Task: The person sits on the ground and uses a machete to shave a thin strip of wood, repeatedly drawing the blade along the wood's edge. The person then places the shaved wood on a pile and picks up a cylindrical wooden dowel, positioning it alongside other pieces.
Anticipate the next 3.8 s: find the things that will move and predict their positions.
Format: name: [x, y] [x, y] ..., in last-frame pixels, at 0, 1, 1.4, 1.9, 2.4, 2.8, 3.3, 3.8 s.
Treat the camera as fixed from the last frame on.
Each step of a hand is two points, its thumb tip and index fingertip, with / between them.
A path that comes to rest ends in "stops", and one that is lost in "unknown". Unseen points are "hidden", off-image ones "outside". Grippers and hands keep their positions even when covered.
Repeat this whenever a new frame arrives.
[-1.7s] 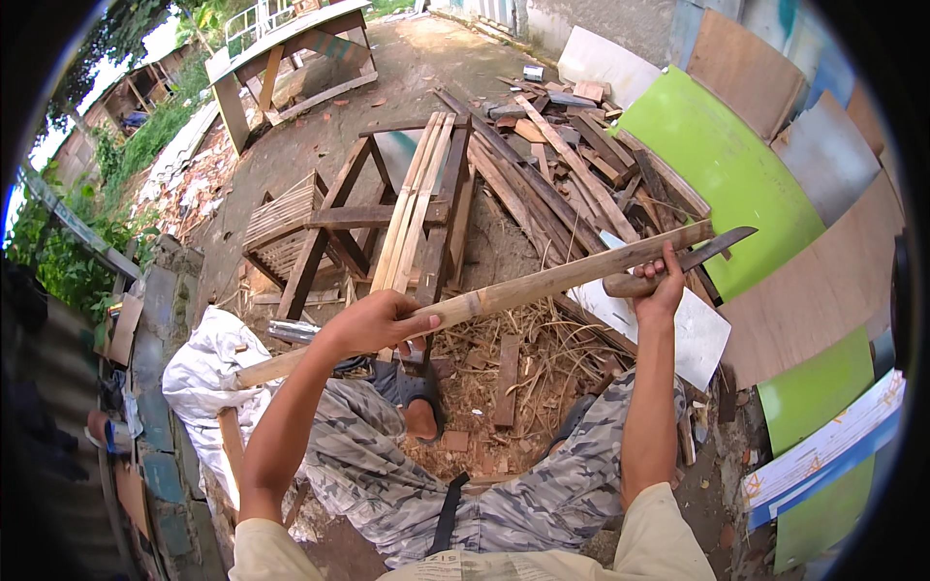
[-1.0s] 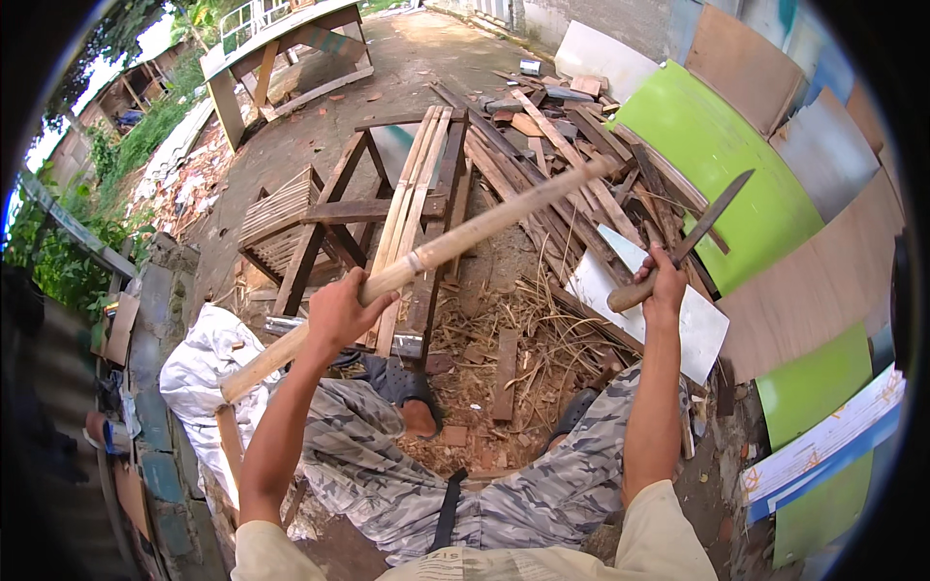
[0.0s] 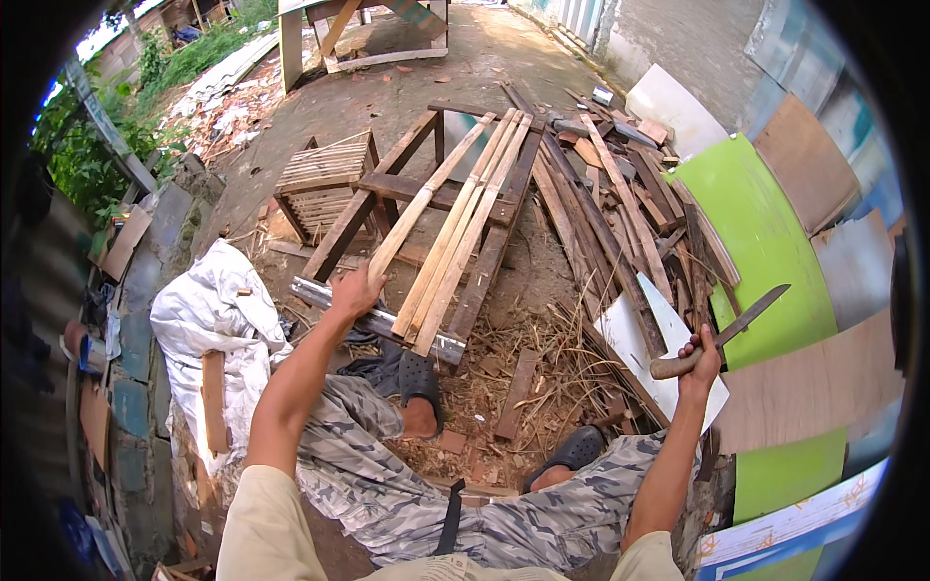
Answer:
machete: [724, 336] [711, 333] [710, 332] [707, 331] [705, 334] [707, 334] [713, 343] [710, 343]
shaved bamboo slat: [426, 195] [443, 204] [440, 203] [436, 204] [440, 201] [441, 198] [447, 196] [443, 209]
left hand: [387, 277]/[369, 258] [423, 251]/[413, 236] [418, 247]/[409, 234] [451, 262]/[445, 240] [449, 257]/[440, 234] [467, 264]/[455, 234] [428, 235]/[411, 224] [423, 239]/[416, 229]
right hand: [707, 323]/[702, 333] [695, 324]/[690, 331] [693, 323]/[688, 332] [688, 323]/[684, 330] [687, 324]/[685, 333] [686, 327]/[683, 336] [691, 336]/[687, 346] [690, 336]/[686, 345]

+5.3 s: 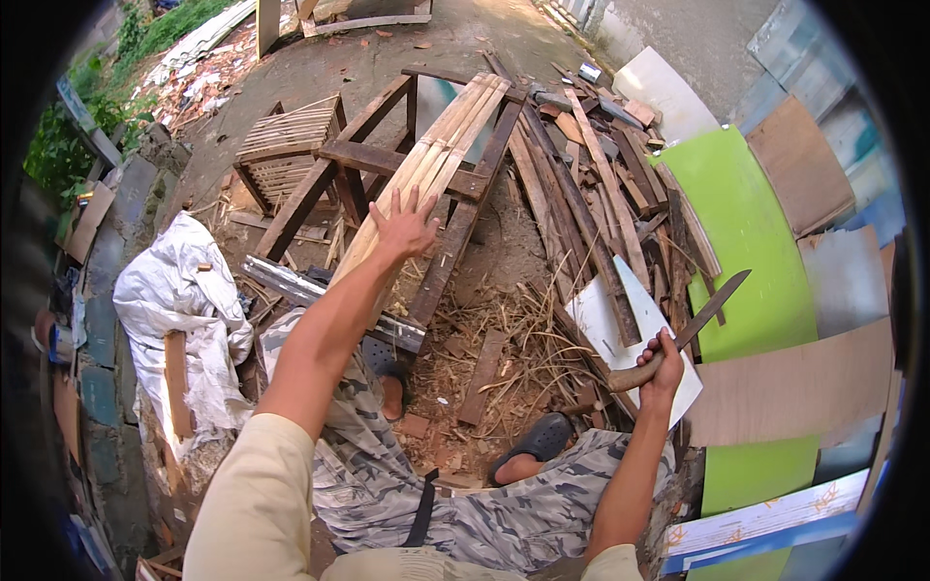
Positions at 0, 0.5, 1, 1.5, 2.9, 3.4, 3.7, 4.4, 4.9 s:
machete: [686, 336] [675, 329] [666, 316] [650, 320] [449, 351] stops
shaved bamboo slat: [408, 168] [398, 192] [392, 190] [385, 198] [399, 193] [400, 189] stops
set of bamboo slats: [429, 177] [417, 202] [410, 200] [403, 207] [420, 202] [421, 199] stops
left hand: [435, 221]/[434, 196] [333, 231]/[327, 229] [349, 295]/[342, 293] [367, 312]/[360, 304] [394, 263]/[362, 220] stops
right hand: [666, 329]/[661, 337] [657, 325]/[652, 332] [645, 311]/[642, 318] [628, 322]/[625, 325] [476, 365]/[458, 340] [477, 369]/[457, 344] stops

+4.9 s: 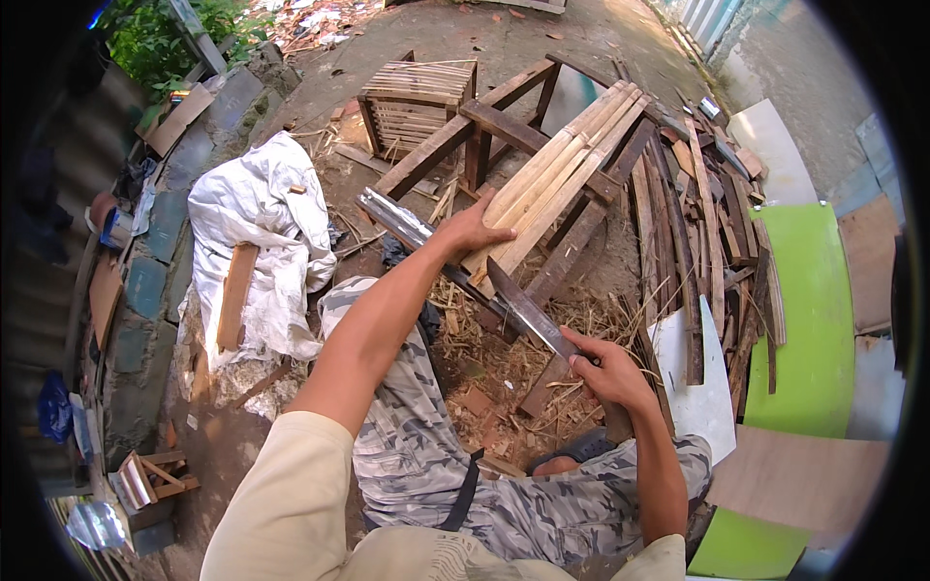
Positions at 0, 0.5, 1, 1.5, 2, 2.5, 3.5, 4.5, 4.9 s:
machete: [555, 340] [551, 347] [550, 355] [555, 362] [585, 360] [590, 354] [623, 352] [634, 377] [639, 378]
left hand: [513, 238]/[489, 188] [515, 238]/[490, 188] [521, 237]/[493, 191] [520, 238]/[493, 193] [494, 302]/[500, 262] [506, 315]/[471, 318] [548, 346]/[544, 315] [502, 231]/[487, 211] [506, 236]/[489, 222]
right hand: [575, 365]/[560, 335] [573, 371]/[559, 340] [574, 379]/[562, 347] [579, 385]/[565, 354] [596, 389]/[596, 355] [597, 374]/[598, 342] [623, 376]/[631, 345] [634, 397]/[646, 369] [635, 398]/[646, 372]

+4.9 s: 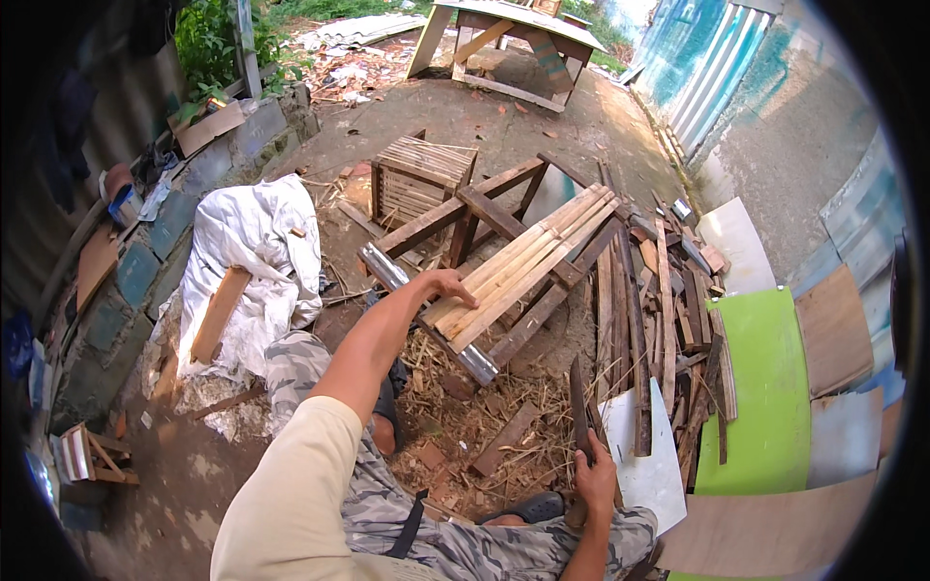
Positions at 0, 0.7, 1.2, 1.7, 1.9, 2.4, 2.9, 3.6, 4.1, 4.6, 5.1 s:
machete: [583, 436] [576, 432] [580, 444] [560, 468] [544, 483] [540, 512] [539, 429] [502, 389] [541, 402] [600, 416] [551, 454]
shaved bamboo slat: [516, 245] [507, 244] [516, 243] [557, 274] stops
set of bamboo slats: [532, 261] [521, 260] [527, 259] [577, 287] stops
dark wooden bench frame: [514, 231] [514, 231] [514, 231] [514, 231] [514, 231] [514, 231] [498, 224] [504, 226] [518, 240] [548, 256] [558, 262]
left hand: [473, 306]/[459, 294] [457, 283]/[447, 277] [487, 326]/[494, 295] [502, 356]/[507, 319] [516, 382]/[528, 349] [525, 334]/[521, 305] [361, 264]/[368, 270] [384, 272]/[397, 284] [411, 307]/[421, 318] [469, 349]/[469, 365] [494, 390]/[488, 400]
right hand: [579, 452]/[590, 430] [571, 450]/[583, 427] [559, 456]/[569, 435] [534, 481]/[534, 468] [518, 497]/[518, 491] [510, 528]/[511, 528] [497, 437]/[492, 446] [474, 388]/[468, 400] [519, 400]/[511, 416] [584, 417]/[570, 432] [532, 455]/[522, 467]

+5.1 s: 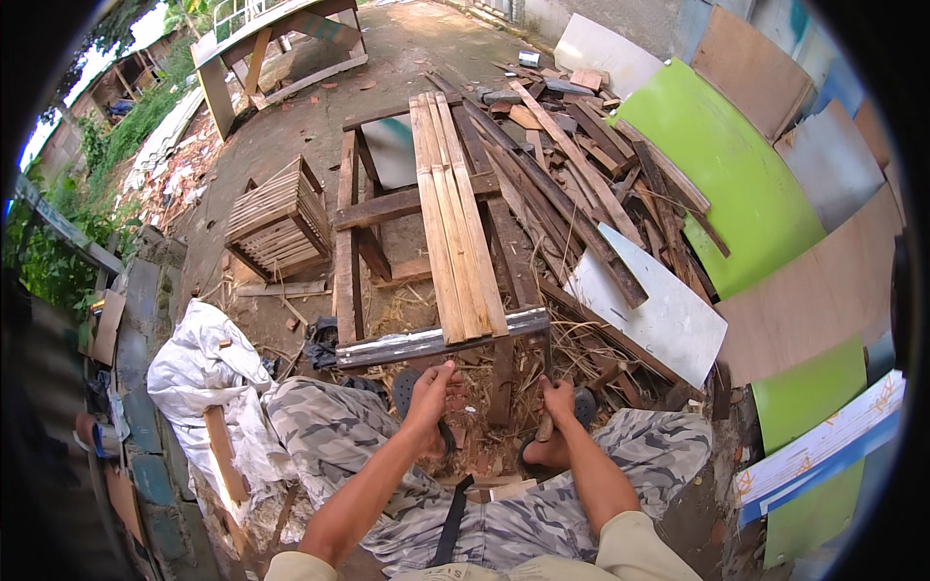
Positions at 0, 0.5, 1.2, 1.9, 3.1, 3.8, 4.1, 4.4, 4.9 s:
machete: [548, 370] [516, 393] [524, 409] stops
long split bamboo pole: [552, 189] [552, 189] [552, 189] [553, 198] [552, 143] [543, 186] [544, 191] [538, 183] [516, 176]
left hand: [445, 357]/[451, 366] [426, 291]/[416, 293] [435, 298]/[422, 304] [429, 299]/[420, 309] [443, 297]/[427, 306] [437, 299]/[418, 304] [436, 302]/[422, 307] [435, 305]/[422, 312] [446, 307]/[424, 310]
right hand: [542, 375]/[543, 390] [508, 408]/[519, 414] [515, 427]/[519, 430] [605, 318]/[614, 313] [635, 223]/[645, 224] [602, 320]/[613, 313] [611, 319]/[634, 309] [597, 324]/[621, 308] [592, 321]/[612, 307]

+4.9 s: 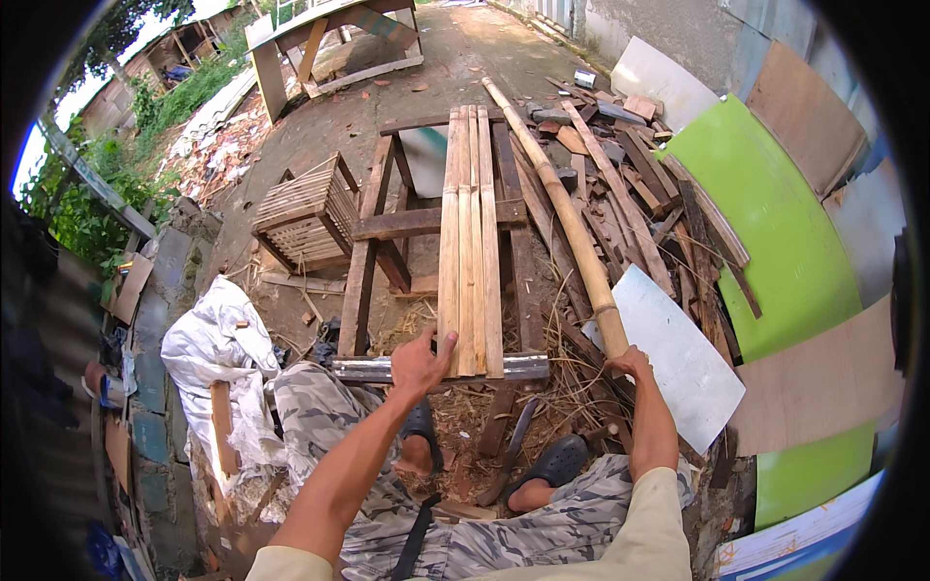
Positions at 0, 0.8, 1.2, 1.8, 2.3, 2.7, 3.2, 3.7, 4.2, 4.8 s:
long split bamboo pole: [564, 203] [514, 139] [471, 167] [531, 223] [564, 250] [542, 159] [353, 330] [371, 355] [381, 342] [378, 343]
left hand: [461, 333]/[441, 331] [470, 325]/[458, 331] [469, 323]/[458, 333] [549, 253]/[546, 271] [644, 339]/[625, 344] [670, 322]/[654, 327] [585, 373]/[579, 373] [583, 375]/[585, 376] [440, 376]/[425, 349] [343, 343]/[335, 306]
right hand: [612, 367]/[636, 355] [573, 177]/[577, 198] [555, 282]/[576, 275] [562, 384]/[567, 368] [594, 499]/[638, 449] [646, 482]/[694, 426] [664, 447]/[668, 396] [682, 430]/[674, 382] [691, 410]/[682, 359] [681, 398]/[694, 336]

